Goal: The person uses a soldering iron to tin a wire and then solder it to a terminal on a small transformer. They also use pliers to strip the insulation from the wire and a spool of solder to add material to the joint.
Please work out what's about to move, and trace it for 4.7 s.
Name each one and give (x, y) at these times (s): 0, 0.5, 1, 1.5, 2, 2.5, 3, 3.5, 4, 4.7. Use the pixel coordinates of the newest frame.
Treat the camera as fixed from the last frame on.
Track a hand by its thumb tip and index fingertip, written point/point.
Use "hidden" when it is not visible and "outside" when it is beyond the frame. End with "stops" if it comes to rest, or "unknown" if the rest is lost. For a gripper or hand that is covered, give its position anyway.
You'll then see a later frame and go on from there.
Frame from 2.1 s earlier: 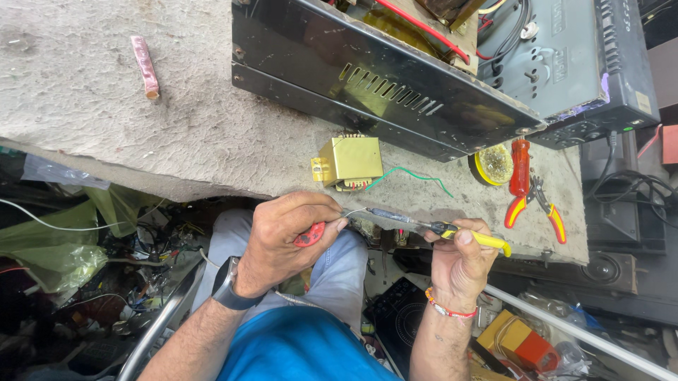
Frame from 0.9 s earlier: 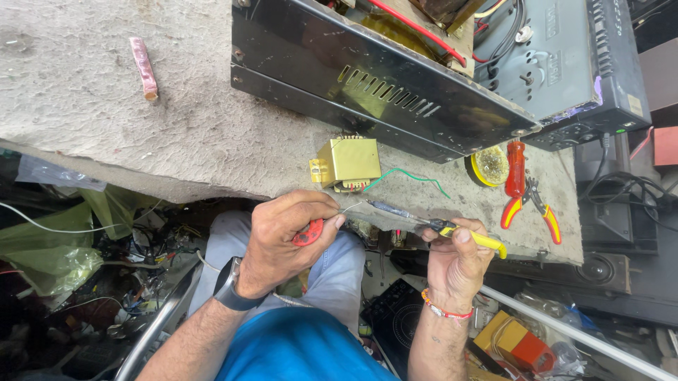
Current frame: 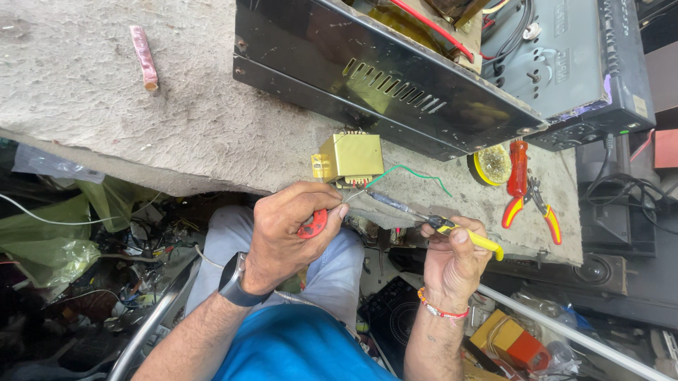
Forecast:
red solder spool: (312, 224) (313, 224) (313, 224) (313, 224) (312, 225) (311, 226) (293, 236) (69, 47) (85, 47) (88, 47)
left hand: (343, 208)/(336, 205) (344, 209)/(336, 203) (344, 208)/(337, 202) (343, 209)/(336, 203) (342, 209)/(335, 203) (341, 209)/(333, 202) (326, 214)/(318, 209) (76, 19)/(77, 27) (87, 27)/(82, 47) (100, 27)/(86, 45)

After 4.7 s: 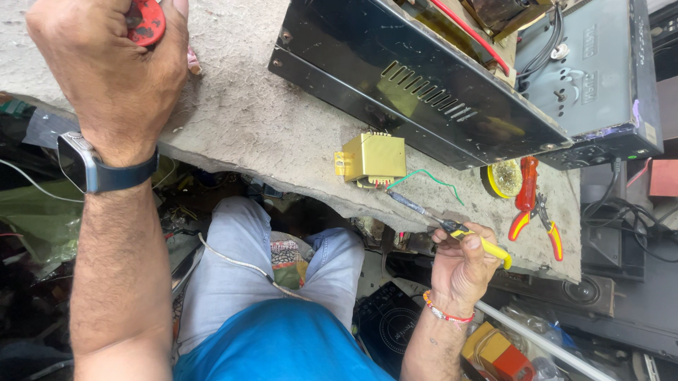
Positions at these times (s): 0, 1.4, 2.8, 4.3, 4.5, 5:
yellow-handled soldering iron: (456, 230) (455, 229) (467, 241) (462, 240) (461, 240) (456, 238)
red solder spool: (149, 32) (147, 36) (148, 37) (140, 39) (140, 39) (126, 38)
left hand: (163, 14)/(148, 30) (166, 21)/(153, 29) (149, 34)/(137, 54) (145, 39)/(137, 44) (147, 39)/(135, 41) (145, 15)/(128, 27)
right hand: (475, 241)/(473, 229) (474, 240)/(473, 229) (473, 260)/(497, 240) (464, 258)/(486, 242) (464, 258)/(486, 241) (461, 255)/(480, 238)

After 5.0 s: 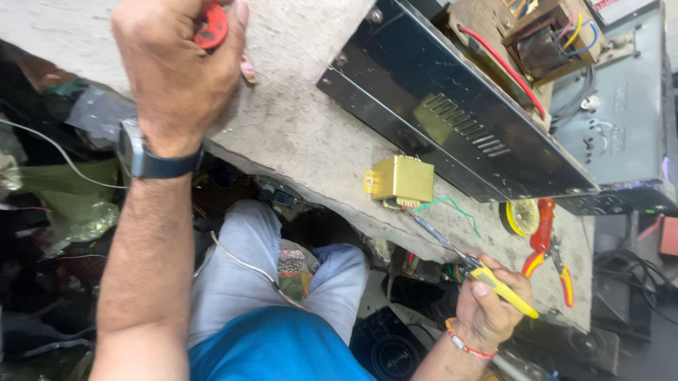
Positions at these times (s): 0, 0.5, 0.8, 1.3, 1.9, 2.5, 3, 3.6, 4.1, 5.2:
left hand: (233, 16)/(216, 25) (235, 10)/(235, 5) (234, 14)/(232, 8) (232, 16)/(231, 11) (231, 16)/(231, 11) (228, 15)/(226, 12) (227, 16)/(226, 12) (226, 15)/(224, 12) (224, 14)/(223, 12) (215, 25)/(216, 16)
right hand: (479, 286)/(500, 272) (480, 285)/(503, 271) (479, 288)/(504, 273) (479, 289)/(504, 275) (479, 289)/(503, 275) (479, 289)/(503, 275) (480, 290)/(504, 276) (479, 290)/(504, 276) (479, 292)/(505, 278) (502, 288)/(501, 273)

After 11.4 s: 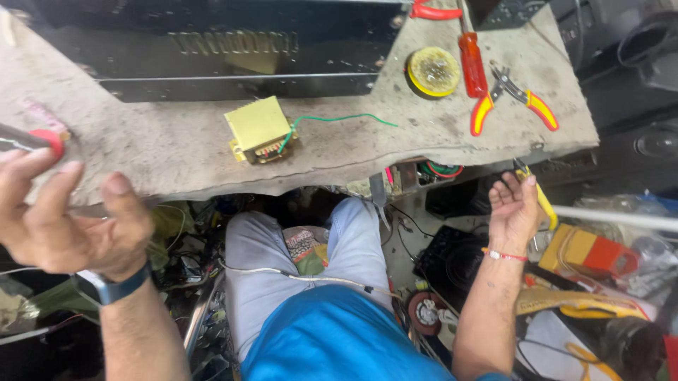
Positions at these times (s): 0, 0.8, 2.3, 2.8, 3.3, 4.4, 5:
yellow-handled soldering iron: (525, 177) (506, 180) stops
short green wire: (335, 119) (335, 119) (292, 153) (377, 137) (372, 132) (372, 134) (375, 123)
right hand: (530, 179)/(521, 178) (307, 144)/(303, 125) (285, 159)/(287, 157) (278, 162)/(278, 153) (271, 157)/(273, 151) (275, 151)/(278, 148) (282, 143)/(290, 137)

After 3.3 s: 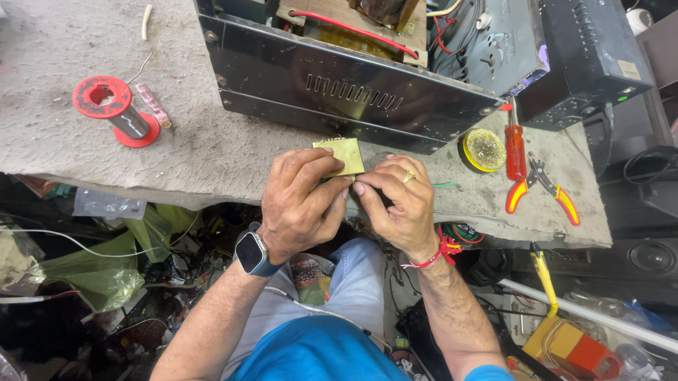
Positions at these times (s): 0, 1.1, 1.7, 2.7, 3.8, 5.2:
small yellow transformer: (339, 160) (349, 158) (341, 161) (316, 163) (314, 166) (321, 167)
short green wire: (439, 184) (442, 186) (440, 179) (416, 184) (361, 199) (367, 198)

